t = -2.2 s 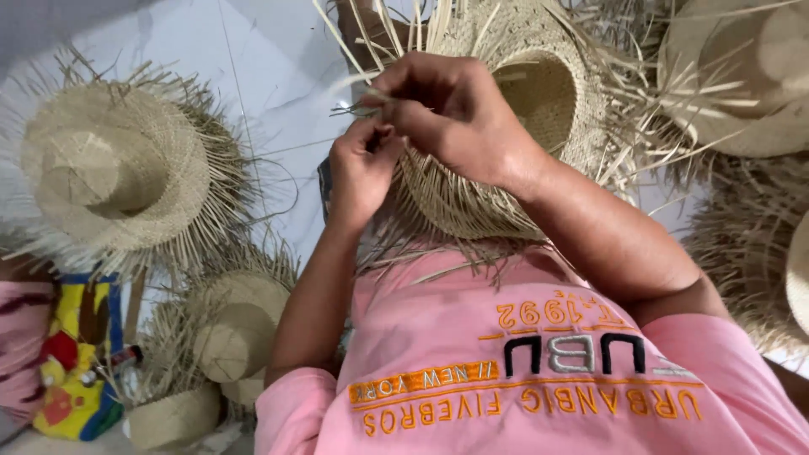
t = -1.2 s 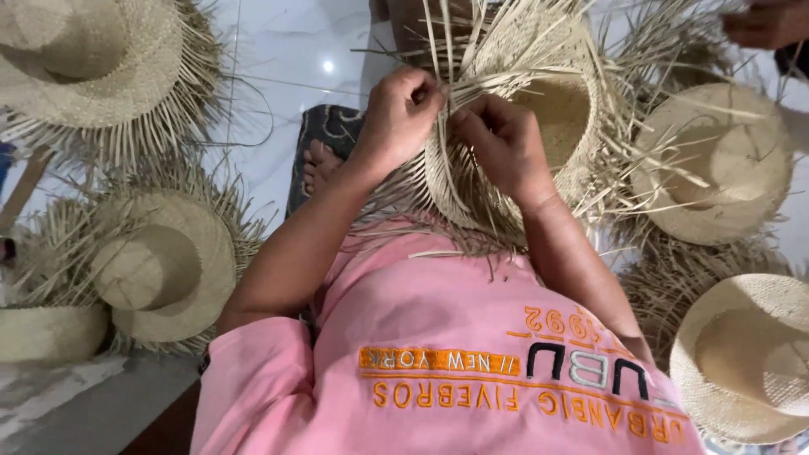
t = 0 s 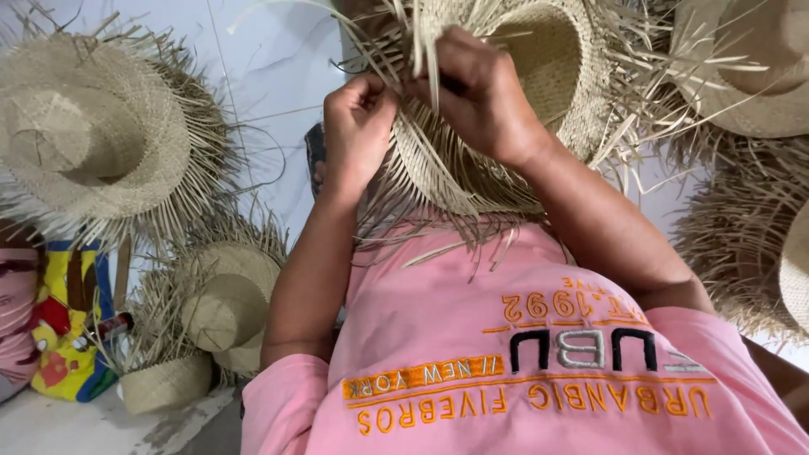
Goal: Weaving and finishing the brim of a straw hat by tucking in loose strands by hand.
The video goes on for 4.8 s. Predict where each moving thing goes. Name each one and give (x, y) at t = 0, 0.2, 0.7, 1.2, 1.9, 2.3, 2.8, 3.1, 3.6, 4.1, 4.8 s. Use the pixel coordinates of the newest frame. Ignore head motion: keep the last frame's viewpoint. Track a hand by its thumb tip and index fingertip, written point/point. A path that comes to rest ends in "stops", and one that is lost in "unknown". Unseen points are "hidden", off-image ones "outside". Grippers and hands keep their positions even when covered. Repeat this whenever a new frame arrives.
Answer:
left hand: (396, 99)/(399, 102) (402, 90)/(397, 104) (414, 90)/(402, 70) (409, 86)/(413, 81) (402, 97)/(404, 98) (390, 96)/(404, 100) (391, 101)/(402, 100) (408, 94)/(397, 103) (405, 97)/(402, 101) (407, 89)/(415, 96) (411, 82)/(412, 82)
right hand: (414, 93)/(419, 90) (427, 138)/(422, 124) (424, 90)/(423, 72) (421, 91)/(414, 76) (388, 142)/(379, 125) (409, 104)/(413, 111) (414, 88)/(425, 87) (464, 52)/(468, 55) (405, 85)/(398, 75) (414, 130)/(410, 120) (433, 103)/(432, 110)

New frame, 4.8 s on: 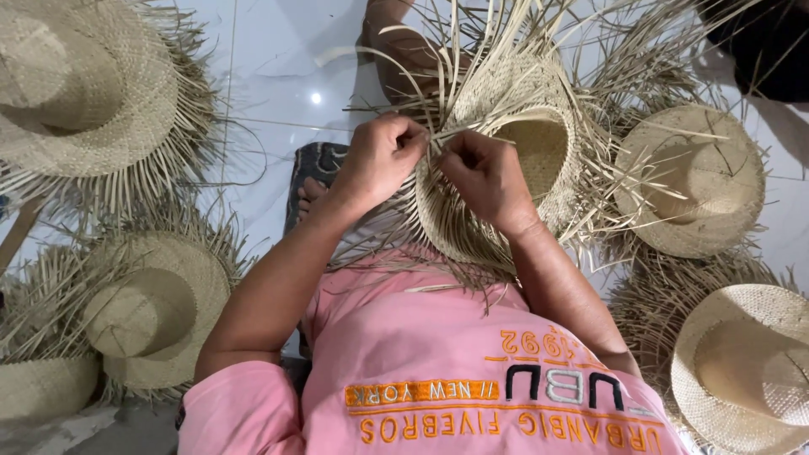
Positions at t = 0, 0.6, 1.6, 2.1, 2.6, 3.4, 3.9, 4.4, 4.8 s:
left hand: (428, 139)/(427, 139) (429, 146)/(429, 102) (434, 138)/(429, 145) (428, 142)/(430, 146) (436, 136)/(430, 145) (426, 133)/(424, 143) (432, 140)/(427, 153) (448, 152)/(435, 165) (444, 150)/(433, 167)
right hand: (445, 160)/(441, 166) (451, 121)/(451, 107) (453, 146)/(448, 154) (462, 127)/(464, 113) (455, 171)/(458, 174) (447, 175)/(457, 183) (548, 210)/(545, 210) (445, 176)/(441, 191) (502, 247)/(503, 259)

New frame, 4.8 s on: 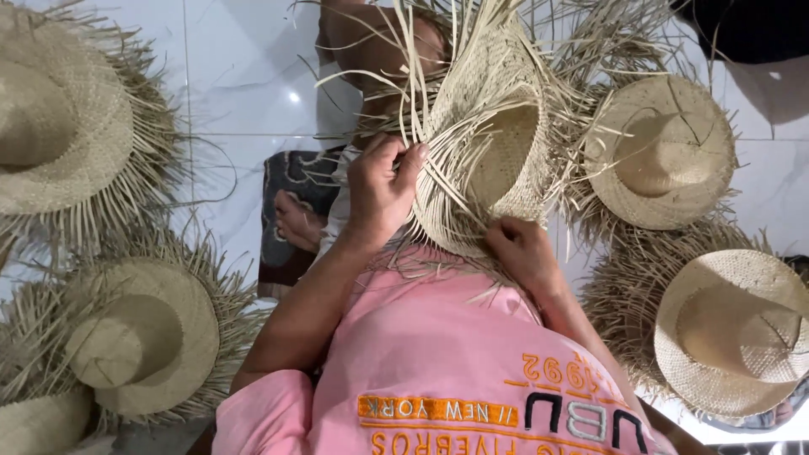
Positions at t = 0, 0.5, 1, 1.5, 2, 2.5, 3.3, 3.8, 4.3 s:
unfinished woven straw hat with loose strands: (493, 144) (489, 135) (487, 138) (482, 143) (469, 152) (483, 152) (495, 153) stops
left hand: (420, 144)/(411, 162) (425, 151)/(414, 176) (408, 151)/(399, 168) (406, 154)/(387, 184) (405, 162)/(392, 151) (398, 162)/(394, 159) (397, 164)/(391, 164) (260, 204)/(260, 202) (383, 168)/(382, 161)
right hand: (488, 235)/(489, 246) (446, 192)/(447, 208) (420, 200)/(420, 217) (519, 201)/(514, 191) (441, 200)/(439, 189) (407, 161)/(399, 151) (414, 162)/(411, 149) (408, 160)/(406, 147) (431, 151)/(426, 144)

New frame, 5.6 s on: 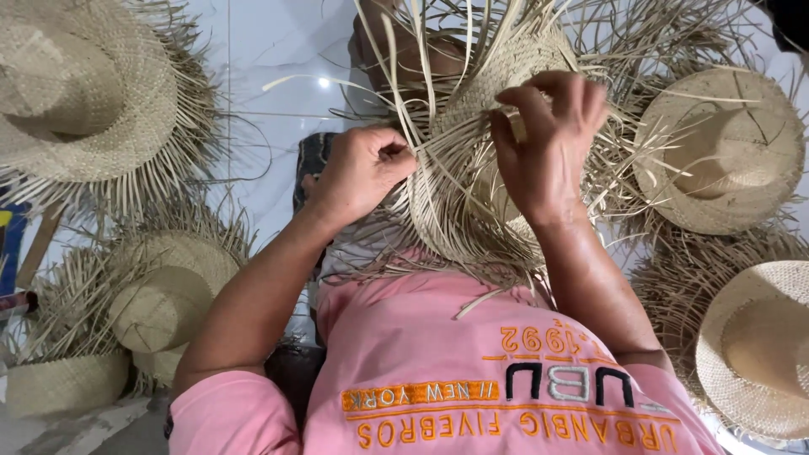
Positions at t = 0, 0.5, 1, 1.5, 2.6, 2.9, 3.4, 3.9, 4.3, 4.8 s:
left hand: (408, 163)/(410, 162) (414, 159)/(415, 160) (417, 159)/(424, 159) (426, 159)/(421, 160) (423, 149)/(418, 161) (423, 155)/(421, 152) (426, 147)/(429, 143) (434, 148)/(432, 137) (427, 145)/(421, 147) (432, 144)/(423, 155)
right hand: (492, 109)/(497, 115) (426, 181)/(423, 169) (433, 177)/(440, 188) (440, 130)/(425, 142) (444, 164)/(442, 169) (449, 121)/(440, 122) (439, 143)/(435, 130) (441, 144)/(447, 132) (443, 146)/(436, 134) (450, 189)/(447, 188)

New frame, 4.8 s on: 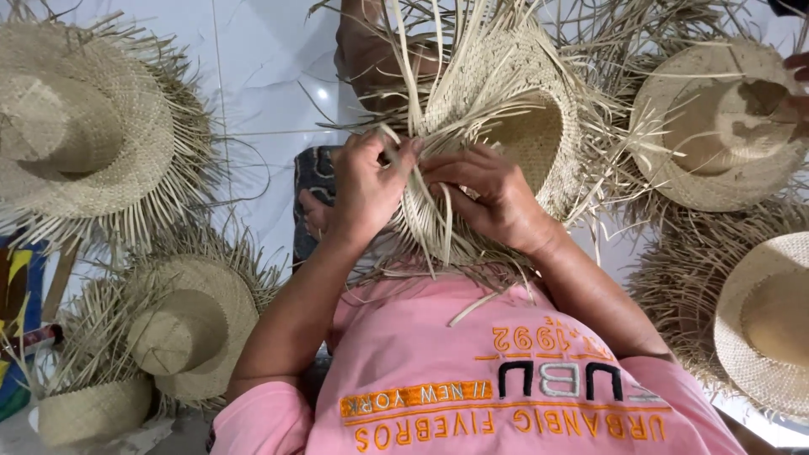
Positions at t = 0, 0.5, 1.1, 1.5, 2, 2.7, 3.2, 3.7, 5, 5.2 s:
left hand: (412, 144)/(405, 156) (414, 144)/(407, 148) (420, 150)/(409, 171) (416, 158)/(401, 140) (420, 141)/(425, 136) (399, 153)/(390, 161) (293, 203)/(288, 215) (400, 152)/(398, 152) (394, 166)/(395, 158) (401, 160)/(397, 167)
right hand: (430, 187)/(428, 187) (393, 220)/(397, 213) (537, 244)/(538, 243) (460, 173)/(451, 159) (432, 141)/(426, 129) (396, 167)/(400, 150) (392, 170)/(395, 154) (415, 166)/(410, 158) (510, 98)/(513, 92) (420, 155)/(414, 142)

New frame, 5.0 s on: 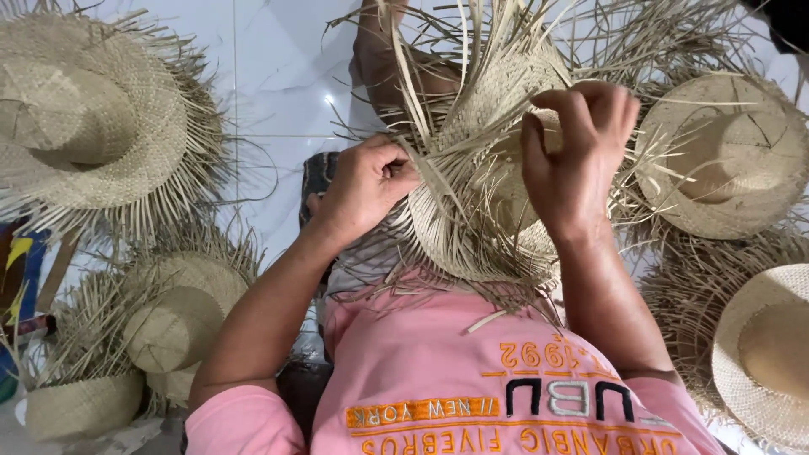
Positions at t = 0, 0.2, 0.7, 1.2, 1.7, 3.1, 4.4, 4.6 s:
left hand: (408, 174)/(409, 166) (416, 169)/(411, 175) (413, 166)/(416, 165) (423, 171)/(425, 170) (418, 159)/(421, 155) (426, 155)/(421, 168) (426, 149)/(425, 151) (435, 149)/(419, 163)
right hand: (526, 117)/(530, 112) (437, 165)/(432, 152) (426, 196)/(425, 181) (441, 142)/(426, 161) (426, 155)/(428, 147) (444, 167)/(440, 173) (446, 184)/(446, 187) (471, 212)/(476, 219)

